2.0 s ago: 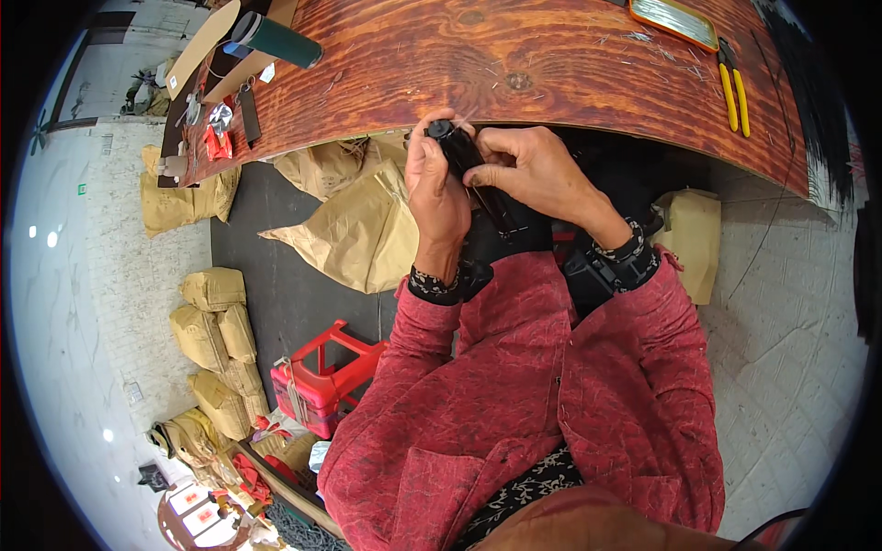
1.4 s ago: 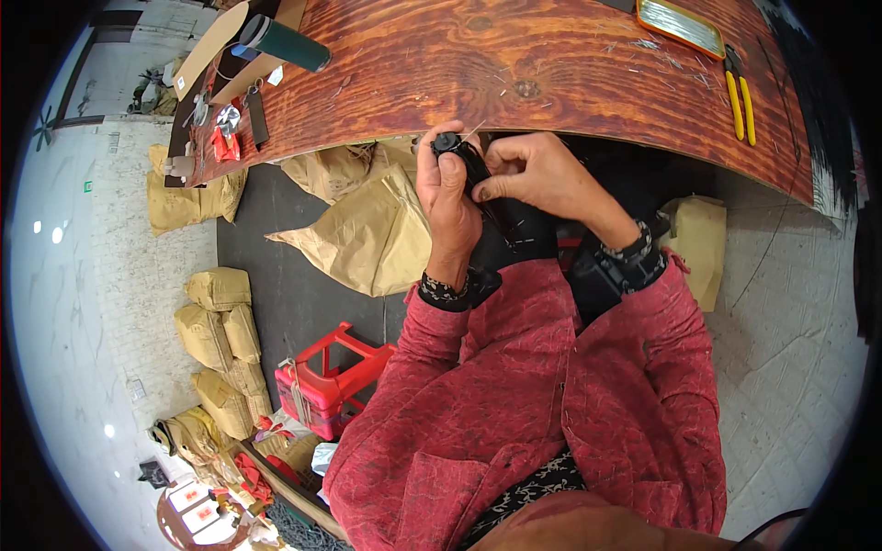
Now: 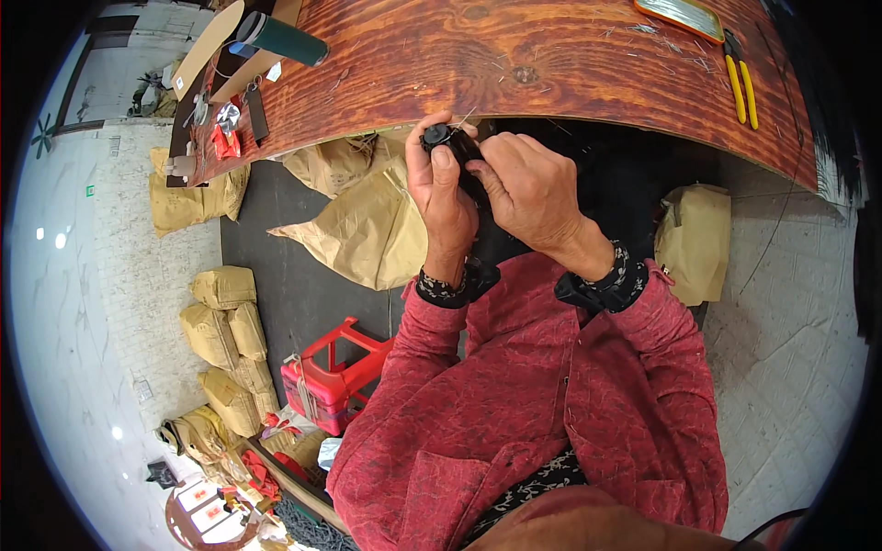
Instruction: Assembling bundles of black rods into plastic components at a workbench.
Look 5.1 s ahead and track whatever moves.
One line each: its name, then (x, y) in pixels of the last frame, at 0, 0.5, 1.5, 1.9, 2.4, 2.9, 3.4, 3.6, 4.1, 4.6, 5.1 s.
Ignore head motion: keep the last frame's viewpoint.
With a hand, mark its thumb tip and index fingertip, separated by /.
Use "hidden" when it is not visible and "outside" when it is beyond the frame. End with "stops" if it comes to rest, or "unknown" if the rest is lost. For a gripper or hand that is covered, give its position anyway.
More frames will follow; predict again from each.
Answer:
black rod bundle with plastic hub and tie wire: (458, 149) (463, 148) (469, 161) (469, 162) (466, 160) (462, 165) (456, 172) (447, 173) (458, 173) (473, 160) (498, 157)
left hand: (438, 151)/(439, 113) (435, 148)/(446, 110) (453, 156)/(456, 117) (447, 155)/(453, 118) (444, 161)/(457, 122) (461, 177)/(469, 131) (467, 187)/(474, 154) (451, 188)/(466, 158) (457, 192)/(478, 151) (482, 181)/(507, 140) (516, 167)/(522, 154)
right hand: (474, 163)/(489, 159) (476, 171)/(491, 160) (478, 171)/(500, 177) (474, 166)/(496, 176) (474, 171)/(496, 175) (475, 183)/(495, 178) (473, 199)/(492, 194) (474, 206)/(488, 196) (487, 186)/(494, 170) (510, 183)/(503, 175) (569, 171)/(558, 149)

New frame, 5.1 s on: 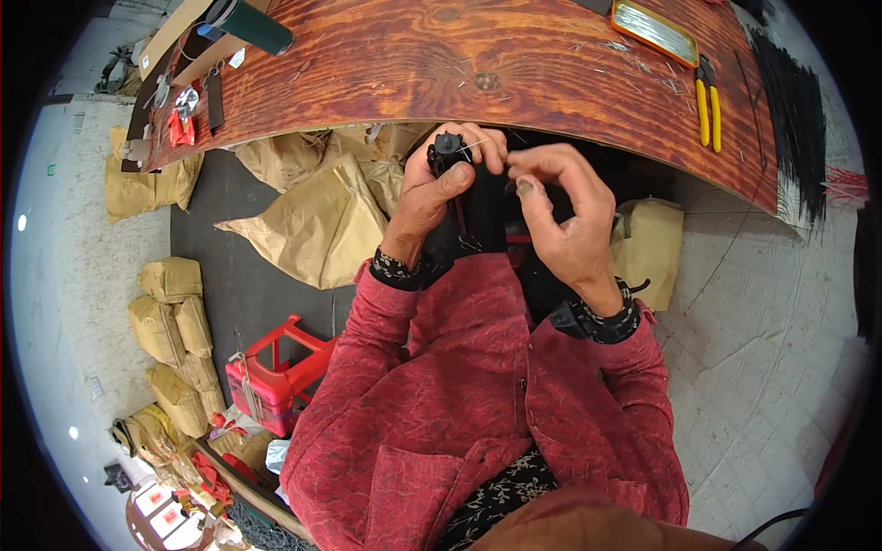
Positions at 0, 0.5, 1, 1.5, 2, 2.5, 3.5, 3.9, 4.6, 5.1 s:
black rod bundle with plastic hub and tie wire: (451, 163) (481, 157) (510, 163) (501, 171) (493, 167) (493, 169) (497, 166) (499, 168) (501, 168) (509, 178)
yellow-handled cutting pliers: (708, 103) (708, 103) (708, 103) (710, 92) (629, 168) (579, 195) (583, 198) (583, 199) (576, 208) (592, 213)
left hand: (468, 175)/(475, 161) (505, 163)/(505, 153) (535, 172)/(530, 158) (525, 185)/(526, 165) (520, 183)/(519, 162) (517, 180)/(523, 146) (525, 186)/(531, 144) (524, 186)/(531, 144) (521, 186)/(536, 144) (533, 203)/(541, 154)
right hand: (522, 181)/(512, 158) (516, 170)/(515, 160) (537, 167)/(535, 172) (704, 104)/(724, 108) (651, 188)/(634, 207) (593, 224)/(594, 203) (597, 244)/(610, 210) (597, 227)/(602, 200) (599, 221)/(574, 248) (605, 233)/(589, 235)

